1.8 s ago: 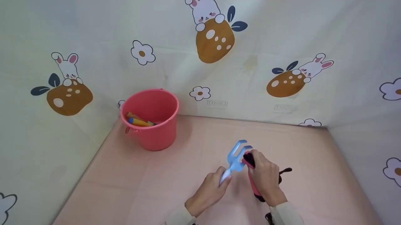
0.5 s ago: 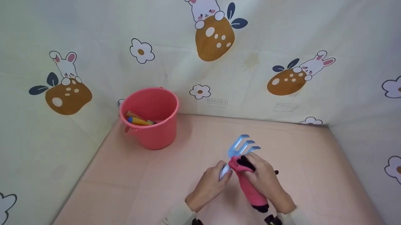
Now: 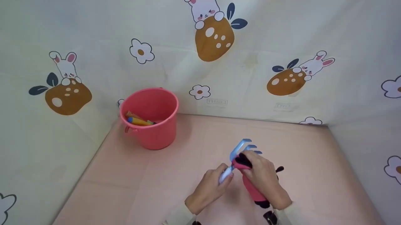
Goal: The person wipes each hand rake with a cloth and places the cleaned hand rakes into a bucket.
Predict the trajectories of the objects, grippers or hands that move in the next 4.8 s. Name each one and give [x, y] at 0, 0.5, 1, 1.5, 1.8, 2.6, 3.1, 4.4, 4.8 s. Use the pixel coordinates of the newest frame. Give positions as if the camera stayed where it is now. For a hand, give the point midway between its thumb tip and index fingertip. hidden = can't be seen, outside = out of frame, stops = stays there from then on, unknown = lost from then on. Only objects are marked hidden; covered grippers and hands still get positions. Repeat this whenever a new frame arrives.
light blue hand rake: [234, 157] [238, 163] [241, 163] [236, 163] [231, 159] [233, 155] [237, 164] [239, 167] [231, 164]
pink cloth with black trim: [251, 180] [257, 172] [262, 164] [272, 160] [265, 167] [251, 178] [258, 174] [265, 170] [270, 169]
right hand: [238, 162] [245, 153] [244, 153] [255, 144] [257, 147] [238, 161] [245, 155] [246, 156] [260, 148]

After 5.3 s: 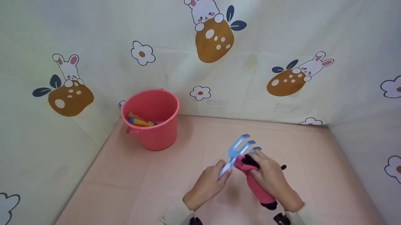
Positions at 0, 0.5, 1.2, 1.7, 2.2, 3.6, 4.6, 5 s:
light blue hand rake: [234, 154] [234, 157] [235, 170] [238, 171] [240, 173] [240, 154] stops
pink cloth with black trim: [256, 182] [252, 182] [250, 178] [254, 176] [256, 174] [252, 180] [250, 177] [258, 170]
left hand: [229, 172] [230, 176] [229, 179] [229, 182] [232, 184] [230, 169] stops
right hand: [245, 163] [239, 164] [239, 160] [243, 157] [245, 155] [247, 157] [251, 156] [260, 151]

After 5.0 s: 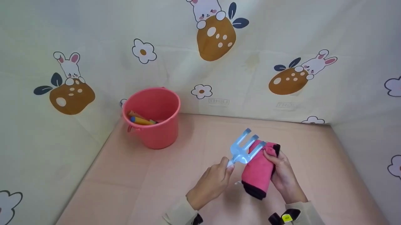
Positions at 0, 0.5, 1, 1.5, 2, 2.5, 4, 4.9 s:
light blue hand rake: [240, 155] [238, 159] [234, 158] [234, 153] [242, 151] [243, 152] [241, 156] [229, 156]
pink cloth with black trim: [259, 169] [264, 167] [268, 163] [260, 170] [247, 180] [248, 180] [257, 165] [259, 161]
left hand: [231, 169] [229, 173] [225, 171] [226, 168] [232, 167] [233, 168] [232, 170] [219, 167]
right hand: [261, 149] [264, 149] [267, 147] [262, 153] [243, 158] [245, 158] [259, 147] [254, 143]

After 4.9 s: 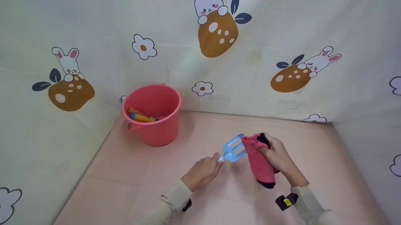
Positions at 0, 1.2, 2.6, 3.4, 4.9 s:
light blue hand rake: [230, 154] [242, 148] [239, 151] [227, 151] [236, 155]
pink cloth with black trim: [260, 159] [241, 158] [257, 148] [257, 150] [246, 150]
left hand: [220, 165] [230, 160] [225, 162] [216, 162] [229, 167]
right hand: [255, 141] [244, 136] [262, 133] [257, 138] [238, 146]

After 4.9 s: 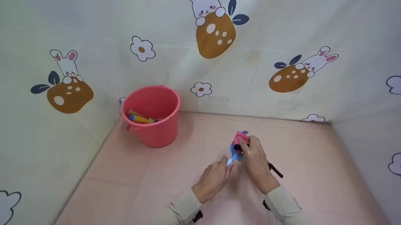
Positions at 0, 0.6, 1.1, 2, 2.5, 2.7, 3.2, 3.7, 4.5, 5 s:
light blue hand rake: [235, 156] [234, 163] [226, 162] [232, 145] [228, 151] [232, 158] [235, 159] [233, 164] [234, 150] [241, 152]
pink cloth with black trim: [245, 150] [246, 157] [270, 151] [233, 162] [238, 161] [243, 158] [251, 160] [267, 164] [253, 166] [239, 161]
left hand: [228, 167] [227, 173] [218, 169] [223, 165] [224, 167] [225, 169] [228, 171] [223, 172] [226, 165] [233, 164]
right hand: [237, 146] [239, 153] [261, 145] [227, 158] [232, 157] [237, 154] [242, 155] [254, 153] [252, 150] [246, 145]

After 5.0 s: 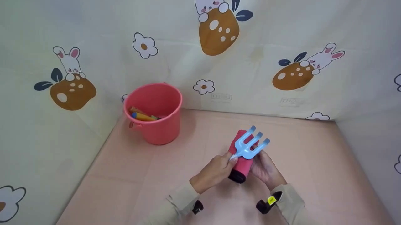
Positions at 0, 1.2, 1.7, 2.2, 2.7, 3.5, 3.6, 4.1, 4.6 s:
light blue hand rake: [244, 150] [241, 151] [236, 156] [228, 154] [217, 141] [164, 99] [160, 98] [163, 111] [158, 117]
pink cloth with black trim: [242, 159] [252, 147] [258, 146] [269, 145] [269, 160] [270, 170] stops
left hand: [235, 162] [230, 163] [225, 167] [216, 165] [206, 152] [155, 113] [151, 111] [149, 117] [150, 118]
right hand: [248, 144] [264, 142] [267, 137] [276, 133] [278, 148] [279, 158] stops

